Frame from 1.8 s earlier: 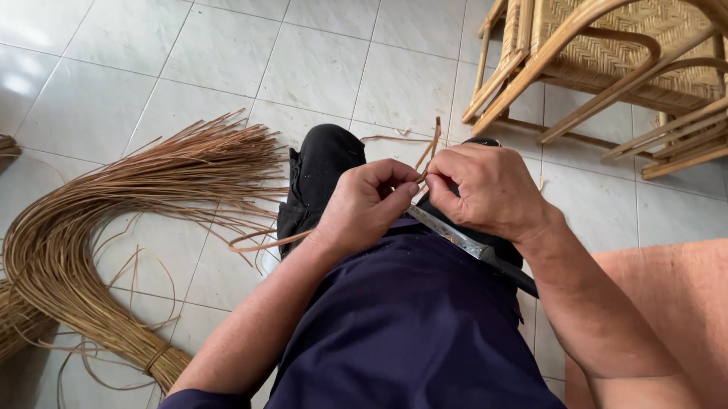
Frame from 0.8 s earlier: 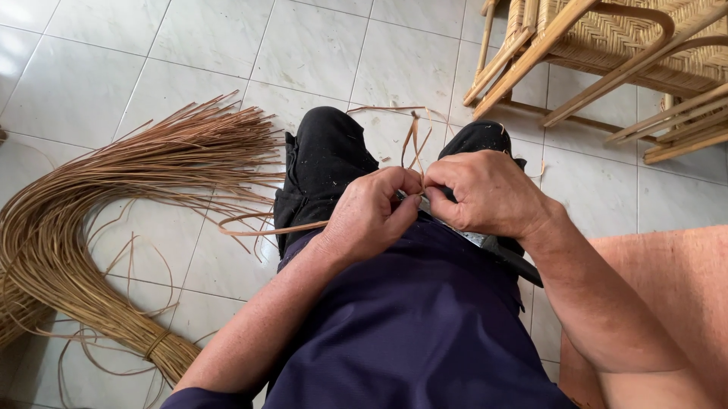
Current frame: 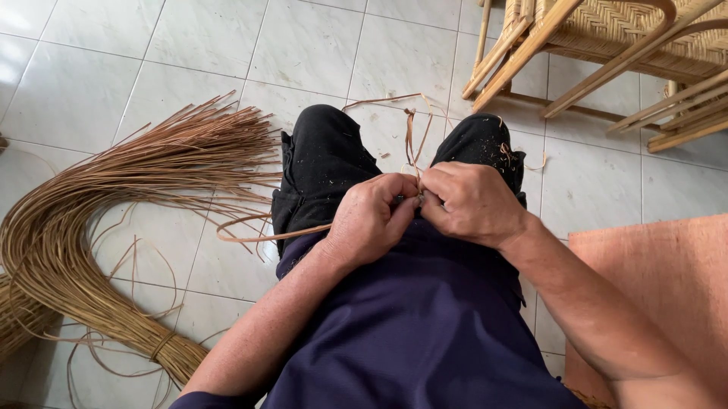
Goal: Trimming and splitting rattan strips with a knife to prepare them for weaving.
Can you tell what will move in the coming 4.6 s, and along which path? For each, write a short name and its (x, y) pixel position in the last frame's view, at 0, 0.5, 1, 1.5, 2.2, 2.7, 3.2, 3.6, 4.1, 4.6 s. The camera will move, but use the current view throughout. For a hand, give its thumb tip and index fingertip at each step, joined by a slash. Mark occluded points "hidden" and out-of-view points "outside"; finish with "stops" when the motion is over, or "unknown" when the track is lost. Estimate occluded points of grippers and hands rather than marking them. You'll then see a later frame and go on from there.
thin brown rattan strip: (419, 191) (423, 188) (429, 211) (425, 197) (395, 178) (289, 61) outside outside (393, 44) (413, 47)
left hand: (416, 204)/(411, 204) (426, 200)/(421, 200) (423, 223)/(420, 221) (406, 200)/(404, 204) (381, 185)/(378, 189) (426, 136)/(428, 129) (445, 112)/(453, 77) (462, 105)/(459, 78) (405, 144)/(412, 132) (400, 140)/(401, 143)
right hand: (423, 185)/(438, 198) (428, 183)/(448, 198) (446, 212)/(458, 229) (482, 199)/(475, 211) outside/(713, 138) (452, 156)/(433, 163) (474, 113)/(451, 102) (461, 121)/(445, 107) (414, 146)/(398, 146) (409, 148)/(394, 142)

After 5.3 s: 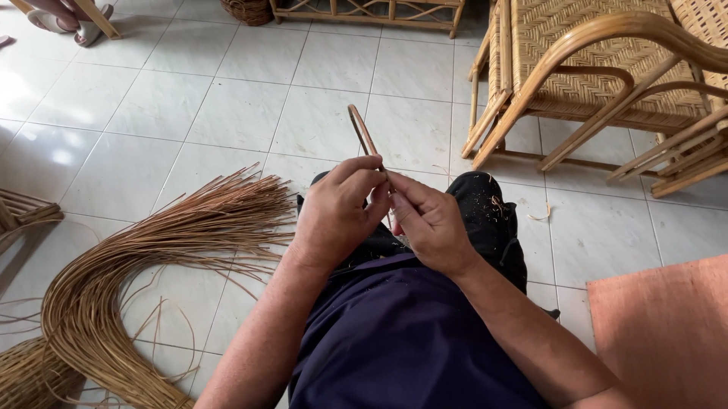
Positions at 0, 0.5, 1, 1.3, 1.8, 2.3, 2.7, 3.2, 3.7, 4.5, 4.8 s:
thin brown rattan strip: (356, 116) (390, 91) (400, 100) (402, 102) (342, 134) (335, 119) (371, 95) (394, 78) (395, 81) (317, 149) (325, 168)
left hand: (382, 181)/(380, 182) (394, 178)/(386, 184) (387, 177)/(385, 179) (384, 181)/(386, 180) (384, 172)/(384, 169) (386, 170)/(396, 167) (403, 177)/(400, 166) (397, 172)/(389, 175) (400, 170)/(388, 171) (429, 174)/(432, 158) (430, 156)/(428, 155)
right hand: (392, 198)/(376, 173) (405, 196)/(393, 161) (399, 190)/(387, 163) (397, 187)/(386, 158) (401, 191)/(383, 171) (415, 186)/(398, 183) (415, 179)/(398, 170) (413, 182)/(392, 170) (407, 178)/(392, 162) (437, 162)/(426, 170) (438, 158)/(427, 163)

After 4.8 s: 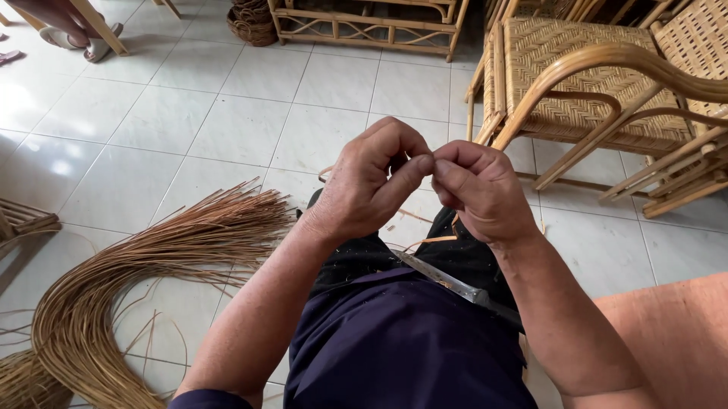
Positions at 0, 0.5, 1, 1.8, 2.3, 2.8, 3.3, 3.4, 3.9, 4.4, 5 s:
thin brown rattan strip: (328, 170) (404, 159) (314, 156) (411, 108) (376, 160) (375, 182) (363, 182) (366, 187) (379, 188) (372, 190) (368, 178)
left hand: (429, 161)/(427, 160) (389, 137)/(386, 127) (428, 154)/(408, 161) (399, 89)/(359, 82) (384, 190)/(367, 151) (371, 169)/(367, 180) (321, 156)/(317, 165) (334, 160)/(327, 163) (377, 181)/(365, 195) (321, 160)/(329, 172) (375, 175)/(361, 188)
right hand: (436, 165)/(425, 169) (451, 169)/(435, 172) (428, 166)/(415, 170) (452, 143)/(430, 142) (379, 184)/(374, 192) (378, 188)/(368, 192) (397, 190)/(385, 195) (395, 196)/(384, 196) (376, 196)/(378, 199) (396, 195)/(392, 200) (378, 195)/(376, 197)

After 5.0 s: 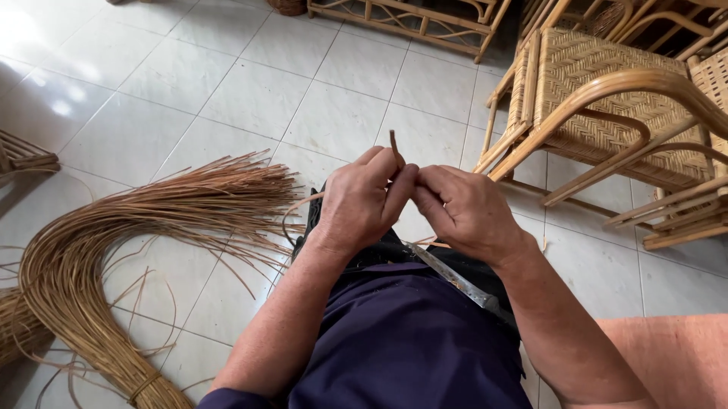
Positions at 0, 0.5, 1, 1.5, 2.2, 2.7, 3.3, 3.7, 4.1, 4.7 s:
thin brown rattan strip: (407, 170) (400, 187) (411, 188) (414, 185) (403, 174) (387, 185) (395, 177) (395, 175) (395, 178) (392, 189)
left hand: (417, 168)/(399, 179) (366, 149)/(384, 170) (403, 172)/(397, 184) (413, 166)/(398, 171) (401, 165)/(396, 171) (352, 143)/(365, 157) (401, 176)/(389, 183) (393, 166)/(389, 182) (387, 163)/(391, 181) (383, 166)/(388, 176)
right hand: (414, 189)/(410, 190) (418, 187)/(410, 191) (419, 189)/(414, 192) (411, 197)/(412, 189) (409, 186)/(403, 186) (397, 195)/(389, 196) (402, 195)/(395, 198) (400, 183)/(391, 190) (404, 182)/(390, 181) (406, 195)/(391, 194)

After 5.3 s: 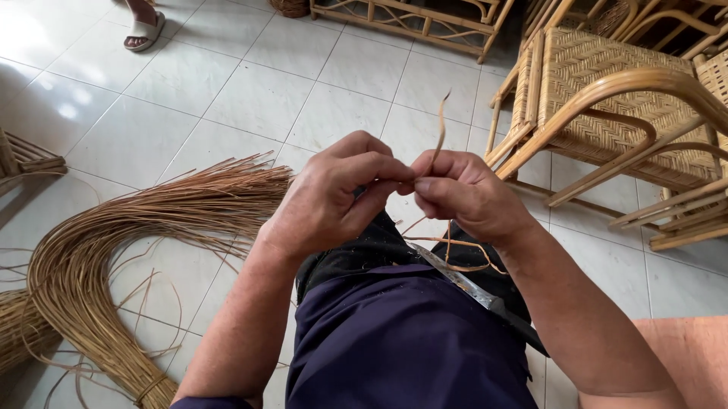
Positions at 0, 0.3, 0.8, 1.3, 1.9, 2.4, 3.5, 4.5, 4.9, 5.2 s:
thin brown rattan strip: (413, 181) (407, 170) (387, 167) (390, 170) (401, 170) (424, 186) (410, 159) (417, 169) (412, 176) (407, 172)
left hand: (395, 183)/(409, 182) (392, 170)/(399, 166) (390, 174)/(380, 178) (394, 171)/(382, 173) (403, 172)/(396, 173) (409, 188)/(418, 184) (402, 166)/(407, 164) (406, 182)/(406, 180) (402, 188)/(403, 179) (399, 188)/(392, 187)
right hand: (422, 186)/(408, 186) (423, 173)/(408, 177) (392, 187)/(380, 186) (395, 190)/(375, 184) (411, 184)/(390, 183) (431, 192)/(419, 196) (413, 175)/(410, 177) (418, 185)/(411, 192) (419, 185)/(412, 186) (413, 188)/(404, 185)

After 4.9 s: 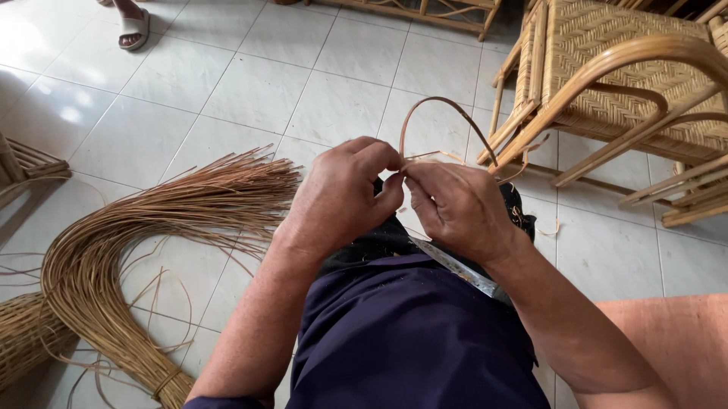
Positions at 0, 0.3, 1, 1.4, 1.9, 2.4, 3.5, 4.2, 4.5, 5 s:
thin brown rattan strip: (403, 166) (398, 162) (400, 158) (415, 152) (405, 177) (398, 177) (397, 175) (402, 210) (392, 211) (396, 167)
left hand: (393, 179)/(393, 170) (391, 179)/(383, 178) (393, 170)/(388, 161) (419, 175)/(411, 135) (414, 190)/(418, 141) (404, 183)/(390, 185) (392, 181)/(386, 187) (393, 209)/(379, 227) (369, 210)/(363, 232) (396, 149)/(370, 169)
right hand: (410, 176)/(403, 177) (404, 179)/(396, 176) (408, 179)/(399, 178) (432, 165)/(420, 158) (434, 189)/(414, 188) (407, 194)/(393, 196) (400, 191)/(390, 189) (413, 213)/(401, 222) (431, 209)/(421, 215) (417, 184)/(400, 184)

